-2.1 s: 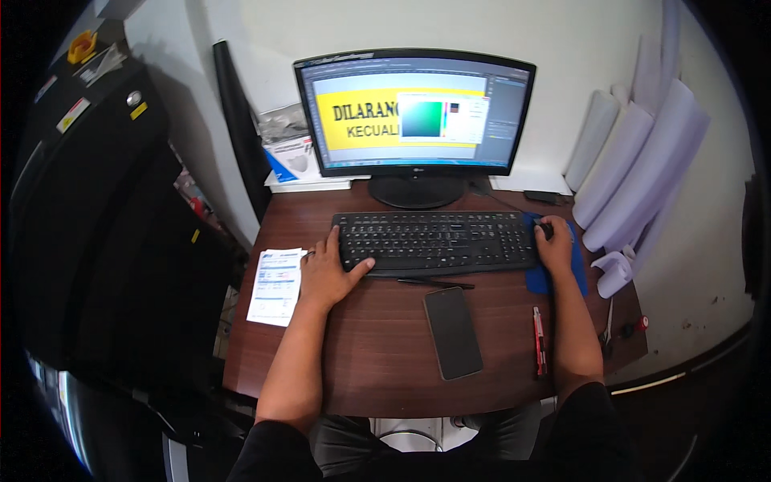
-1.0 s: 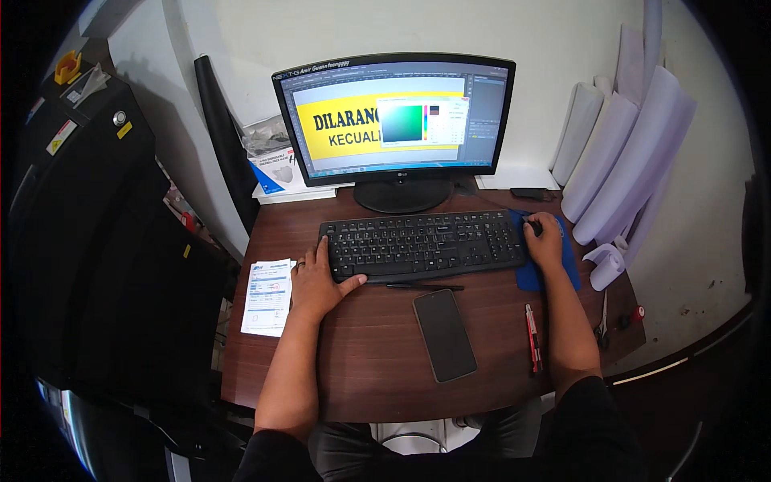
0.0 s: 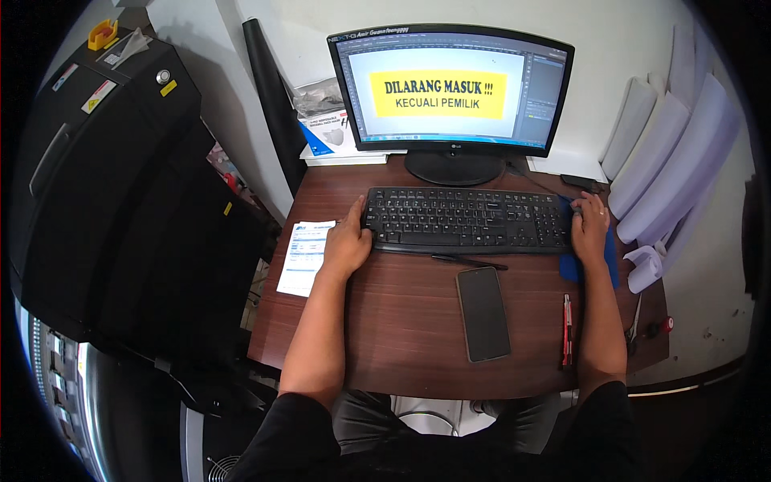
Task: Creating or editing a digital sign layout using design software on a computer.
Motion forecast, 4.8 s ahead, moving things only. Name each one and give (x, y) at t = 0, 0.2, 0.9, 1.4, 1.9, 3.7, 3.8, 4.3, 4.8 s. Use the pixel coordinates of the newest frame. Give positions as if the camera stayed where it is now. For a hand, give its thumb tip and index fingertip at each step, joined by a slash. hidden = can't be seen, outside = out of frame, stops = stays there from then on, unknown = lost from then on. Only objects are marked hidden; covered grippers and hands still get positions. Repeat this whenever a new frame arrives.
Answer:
left hand: (362, 233)/(361, 196) (359, 235)/(373, 209) (429, 244)/(426, 206) (374, 216)/(342, 197) (369, 212)/(341, 196) (402, 242)/(372, 206) (391, 234)/(377, 210) (392, 234)/(383, 206) (397, 222)/(360, 201)
right hand: (577, 216)/(575, 206) (580, 213)/(580, 203) (569, 214)/(574, 205) (569, 215)/(572, 206) (570, 216)/(572, 208) (572, 214)/(578, 202) (575, 206)/(580, 194) (471, 209)/(466, 207) (577, 209)/(584, 199)

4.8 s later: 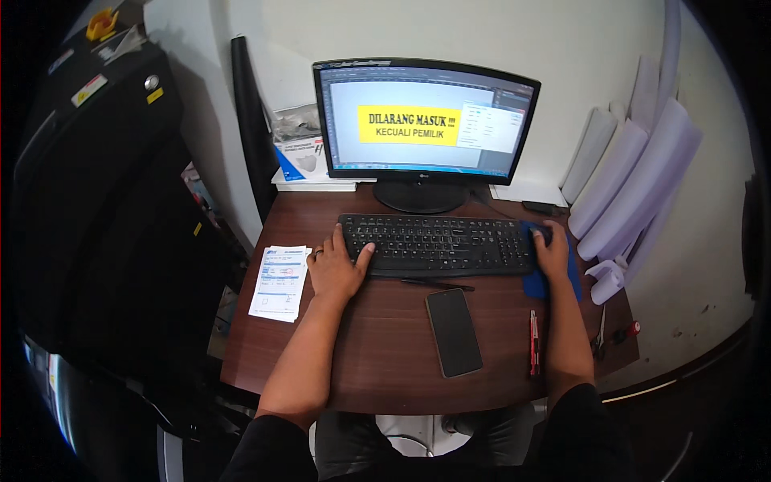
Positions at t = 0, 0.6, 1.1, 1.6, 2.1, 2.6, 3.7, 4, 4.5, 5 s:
black computer mouse: (543, 236) (540, 241) (540, 240) (543, 242) (528, 250) (537, 247) (538, 239) stops
left hand: (370, 247)/(333, 226) (361, 246)/(331, 227) (362, 246)/(332, 226) (380, 268)/(339, 227) (376, 273)/(335, 225) (379, 273)/(336, 225) (380, 273)/(335, 226) (380, 272)/(340, 225) (358, 261)/(348, 235) (357, 257)/(354, 234)
right hand: (541, 233)/(547, 224) (532, 242)/(536, 232) (533, 241)/(537, 231) (537, 241)/(541, 234) (521, 253)/(521, 247) (530, 260)/(538, 236) (533, 241)/(540, 227) stops

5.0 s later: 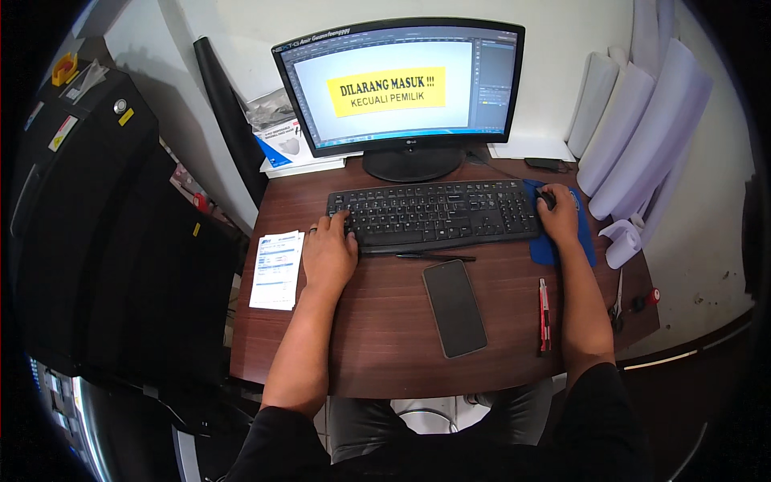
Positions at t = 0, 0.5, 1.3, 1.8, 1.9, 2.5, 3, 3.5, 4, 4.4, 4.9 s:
left hand: (350, 236)/(344, 213) (376, 241)/(370, 214) (395, 239)/(387, 203) (348, 241)/(336, 217) (346, 243)/(340, 221) (355, 241)/(360, 222) (350, 229)/(333, 206) (350, 229)/(334, 211) (354, 224)/(337, 213) stops

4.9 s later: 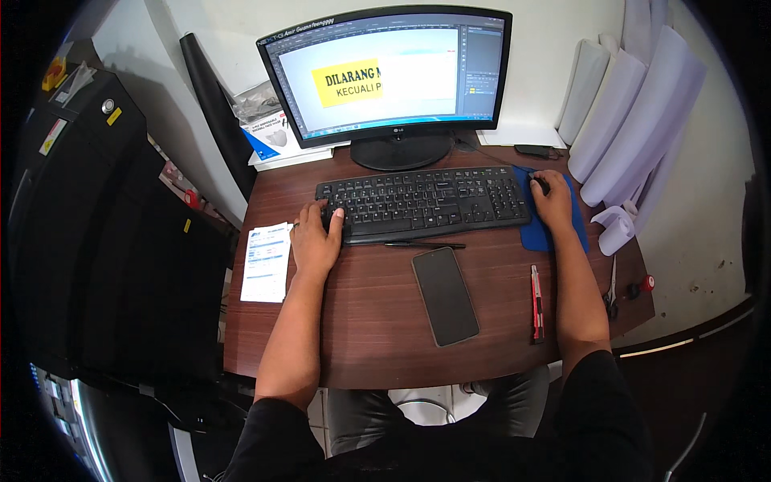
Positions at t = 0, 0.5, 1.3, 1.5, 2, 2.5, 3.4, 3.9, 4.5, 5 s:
black computer mouse: (542, 186) (539, 186) (519, 208) (519, 208) (539, 193) (533, 185) (539, 183) stops
left hand: (339, 212)/(324, 204) (338, 213)/(322, 204) (337, 212)/(322, 203) (337, 212)/(322, 203) (340, 212)/(324, 204) (331, 216)/(321, 205) (333, 227)/(340, 206) (359, 229)/(363, 213) (320, 222)/(310, 201) (317, 229)/(314, 198)
right hand: (535, 183)/(538, 175) (531, 183)/(534, 174) (512, 208)/(508, 205) (507, 210)/(503, 200) (530, 207)/(533, 177) (528, 187)/(532, 170) (536, 181)/(536, 172) stops

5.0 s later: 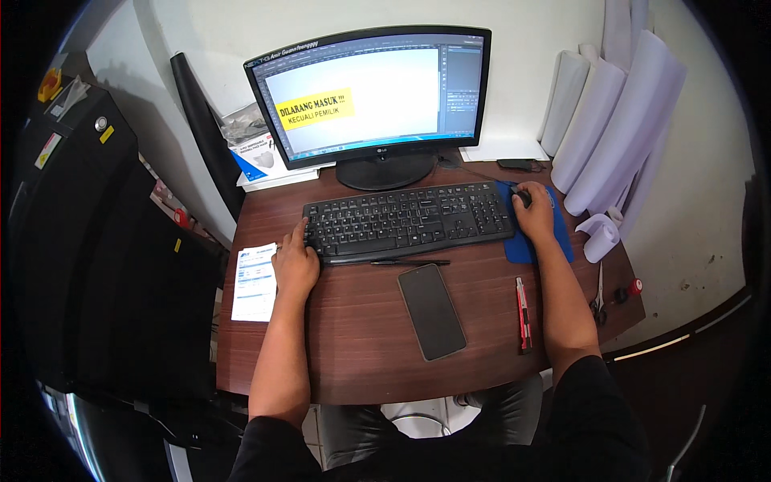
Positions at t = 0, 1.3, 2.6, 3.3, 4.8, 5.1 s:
left hand: (305, 249)/(302, 218) (313, 235)/(301, 218) (312, 236)/(301, 221) (303, 243)/(298, 220) stops

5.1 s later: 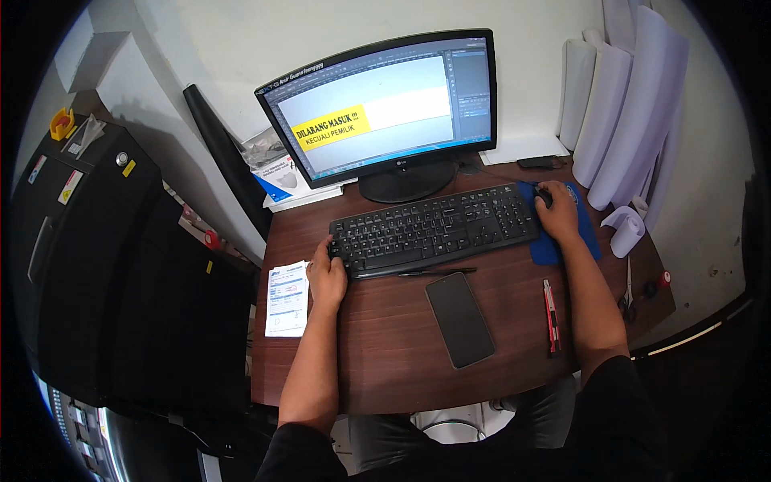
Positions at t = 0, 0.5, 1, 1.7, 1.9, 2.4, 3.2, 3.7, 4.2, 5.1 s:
left hand: (334, 260)/(328, 238) (333, 261)/(329, 238) (331, 260)/(328, 239) (331, 260)/(328, 238) (335, 257)/(330, 236) (337, 257)/(332, 236) (336, 257)/(331, 236) (337, 257)/(331, 236) (338, 262)/(337, 244) (301, 472)/(311, 476)

